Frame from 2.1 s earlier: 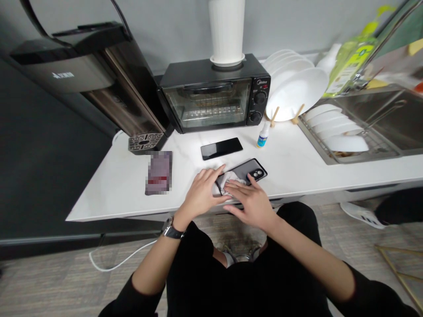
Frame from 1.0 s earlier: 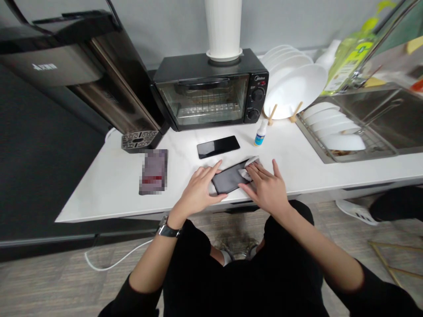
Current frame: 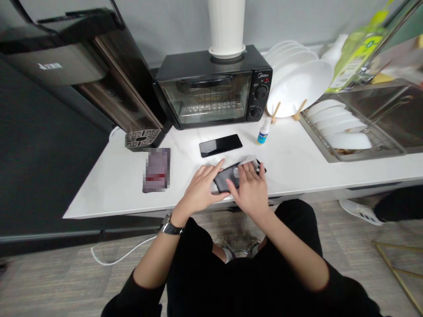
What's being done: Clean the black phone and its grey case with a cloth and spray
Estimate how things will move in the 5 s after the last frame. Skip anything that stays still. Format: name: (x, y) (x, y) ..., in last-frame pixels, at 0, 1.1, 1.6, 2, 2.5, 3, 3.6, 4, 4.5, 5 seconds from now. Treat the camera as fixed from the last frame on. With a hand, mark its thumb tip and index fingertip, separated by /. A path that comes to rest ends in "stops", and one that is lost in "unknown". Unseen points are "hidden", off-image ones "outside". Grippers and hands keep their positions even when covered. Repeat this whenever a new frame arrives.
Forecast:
grey phone case: (237, 175) (237, 177) (239, 175) (238, 174) (240, 171) (238, 171) (243, 170) (236, 167) (244, 170) (240, 168)
white cleaning cloth: (246, 166) (248, 166) (255, 165) (251, 162) (223, 179) (240, 173) (256, 161) (266, 158) (215, 180) (235, 161)
left hand: (227, 192)/(225, 158) (229, 193)/(225, 160) (231, 192)/(225, 159) (230, 192)/(225, 160) (229, 191)/(225, 161) (227, 191)/(223, 162) (227, 179)/(222, 157) (224, 178)/(220, 168) (217, 188)/(221, 188) (223, 179)/(227, 177)
right hand: (227, 181)/(237, 167) (237, 181)/(239, 174) (240, 179)/(245, 170) (233, 179)/(239, 169) (218, 196)/(224, 180) (230, 182)/(230, 178) (262, 160)/(258, 167) (273, 160)/(266, 164) (217, 195)/(210, 177) (226, 183)/(236, 157)

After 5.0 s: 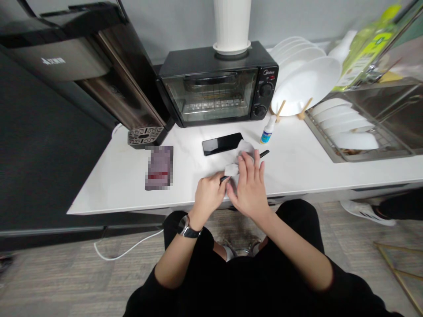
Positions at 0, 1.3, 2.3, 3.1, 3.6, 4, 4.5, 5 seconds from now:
white cleaning cloth: (239, 160) (248, 157) (224, 173) (229, 167) (241, 161) (230, 168) (246, 158) (216, 178)
right hand: (229, 182)/(239, 155) (253, 173)/(249, 150) (222, 194)/(216, 172) (225, 192)/(224, 165) (243, 174)/(242, 150) (227, 188)/(226, 162) (249, 169)/(248, 147) (221, 196)/(215, 171)

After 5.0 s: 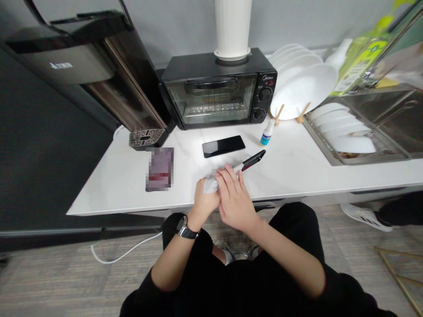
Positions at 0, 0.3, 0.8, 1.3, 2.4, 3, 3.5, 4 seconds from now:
white cleaning cloth: (215, 180) (240, 164) (220, 174) (251, 157) (233, 164) (252, 158) (214, 184) (227, 171)
right hand: (221, 198)/(214, 173) (243, 178)/(240, 155) (223, 190)/(222, 167) (251, 168)/(256, 147) (228, 184)/(229, 159) (255, 173)/(255, 149) (231, 197)/(214, 178) (226, 192)/(226, 166)

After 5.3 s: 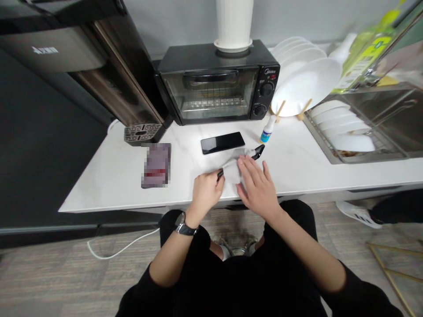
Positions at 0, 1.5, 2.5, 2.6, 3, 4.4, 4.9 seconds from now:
white cleaning cloth: (234, 168) (227, 166) (219, 175) (221, 176) (247, 164) (223, 176) (245, 157)
right hand: (238, 183)/(236, 159) (227, 183)/(224, 162) (221, 192)/(213, 170) (226, 190)/(218, 167) (250, 152)/(248, 154) (200, 202)/(206, 174) (229, 166)/(240, 153)

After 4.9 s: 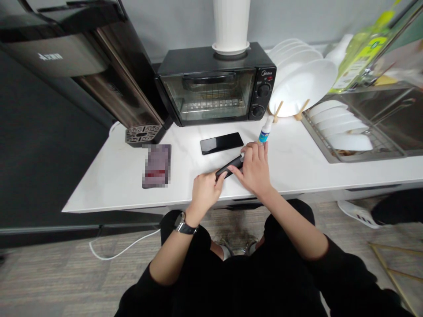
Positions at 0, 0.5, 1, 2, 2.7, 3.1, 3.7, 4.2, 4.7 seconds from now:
white cleaning cloth: (243, 157) (224, 171) (219, 174) (219, 175) (223, 168) (227, 166) (232, 163) (239, 160) (216, 178)
left hand: (224, 173)/(221, 178) (221, 175)/(221, 180) (220, 179)/(220, 182) (218, 178)/(219, 183) (219, 175)/(220, 179) (215, 179)/(215, 183) (214, 179)/(215, 180) (224, 173)/(220, 180) (217, 179)/(217, 183)
right hand: (228, 166)/(239, 153) (214, 191)/(220, 166) (201, 200)/(214, 170) (208, 195)/(214, 169) (223, 158)/(218, 151) (207, 170)/(208, 168) (201, 172)/(206, 176) (238, 143)/(236, 150) (214, 168)/(220, 172)

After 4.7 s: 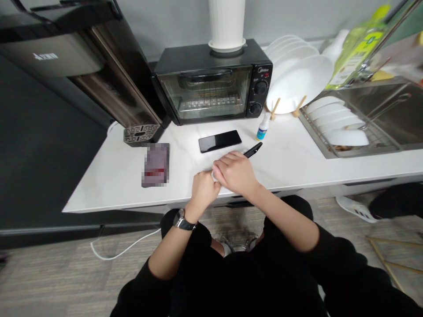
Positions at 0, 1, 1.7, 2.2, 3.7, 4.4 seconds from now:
grey phone case: (241, 158) (234, 163) (237, 158) (230, 164) stops
white cleaning cloth: (215, 175) (236, 154) (220, 170) (229, 161) (234, 155) (237, 154)
left hand: (217, 177)/(217, 181) (225, 171)/(222, 174) (220, 174)/(218, 179) (222, 171)/(222, 175) (224, 170)/(222, 174) (223, 172)/(223, 172)
right hand: (213, 165)/(219, 169) (241, 143)/(237, 148) (222, 156)/(224, 162) (228, 153)/(223, 155) (236, 143)/(231, 148) (235, 148)/(231, 154)

